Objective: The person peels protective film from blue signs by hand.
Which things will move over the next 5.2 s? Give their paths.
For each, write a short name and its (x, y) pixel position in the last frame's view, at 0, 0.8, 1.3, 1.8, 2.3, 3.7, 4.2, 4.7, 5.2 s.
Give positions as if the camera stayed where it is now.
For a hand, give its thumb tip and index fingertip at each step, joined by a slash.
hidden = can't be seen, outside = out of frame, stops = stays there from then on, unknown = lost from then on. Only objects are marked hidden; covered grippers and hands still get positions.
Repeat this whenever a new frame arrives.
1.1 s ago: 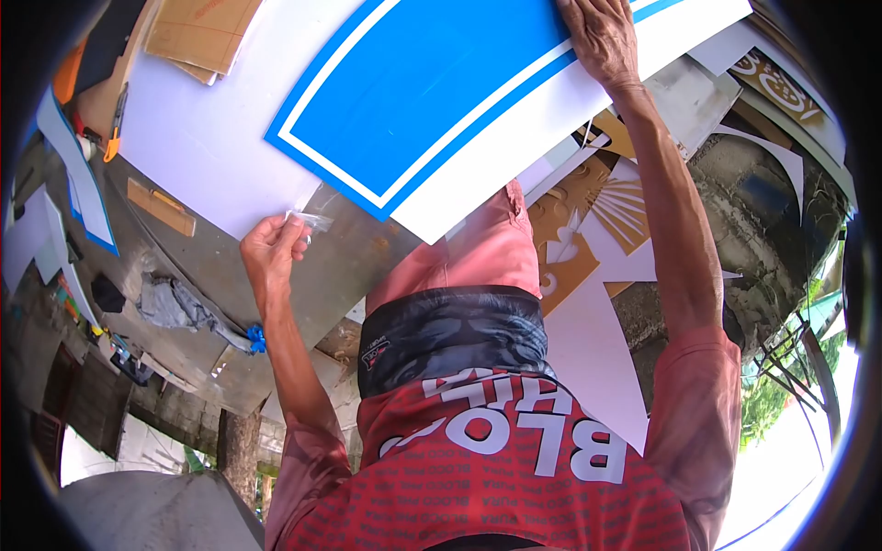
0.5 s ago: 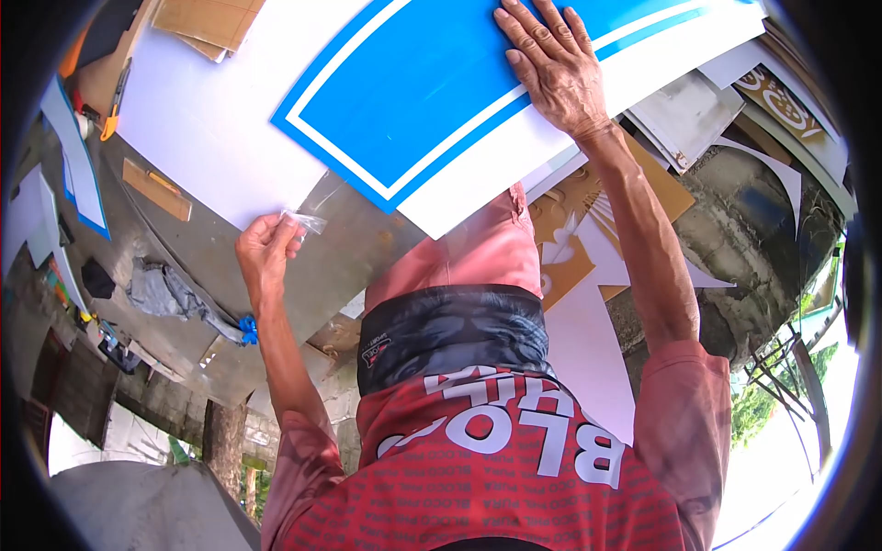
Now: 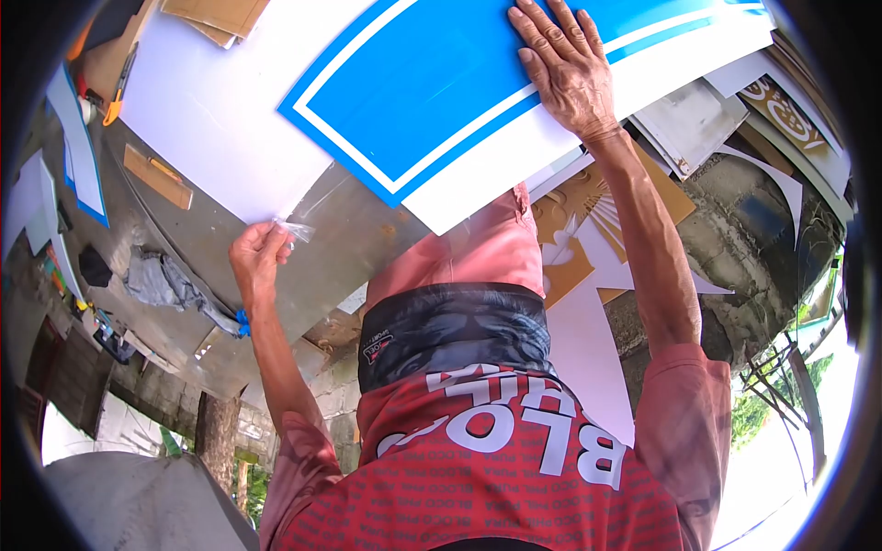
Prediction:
clear protective film strip: (296, 229) (273, 254) (324, 190) (361, 183) (333, 174) (307, 216) (302, 221) (303, 228) (310, 229)
left hand: (282, 225)/(281, 224) (251, 256)/(253, 254) (296, 181)/(279, 188) (378, 187)/(354, 171) (332, 188)/(324, 185) (289, 242)/(283, 244) (279, 256)/(275, 258) (273, 267)/(268, 269) (270, 280)/(266, 280)

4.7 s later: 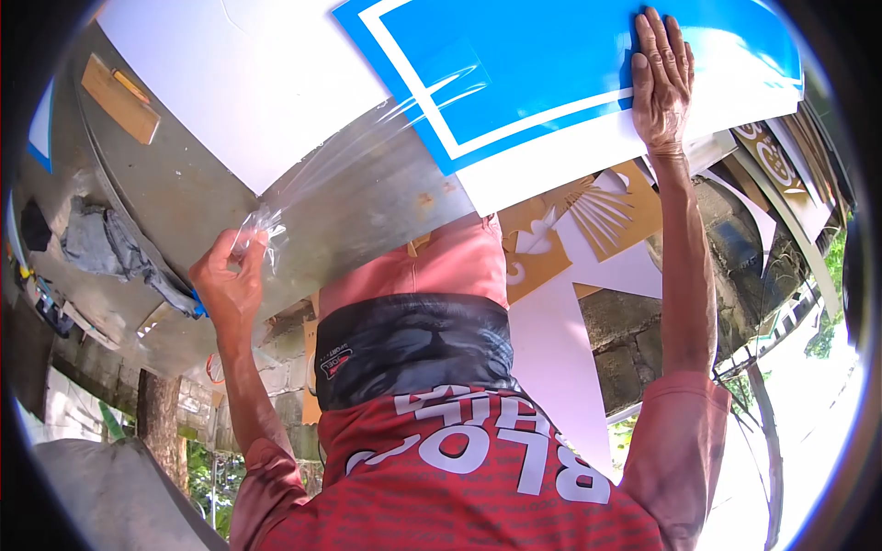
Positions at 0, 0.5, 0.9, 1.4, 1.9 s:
clear protective film strip: (306, 183) (311, 187) (304, 198) (302, 210) (287, 240)
left hand: (260, 233)/(251, 234) (250, 250)/(244, 249) (245, 260)/(238, 262) (234, 287)/(227, 289) (201, 367)/(178, 352)

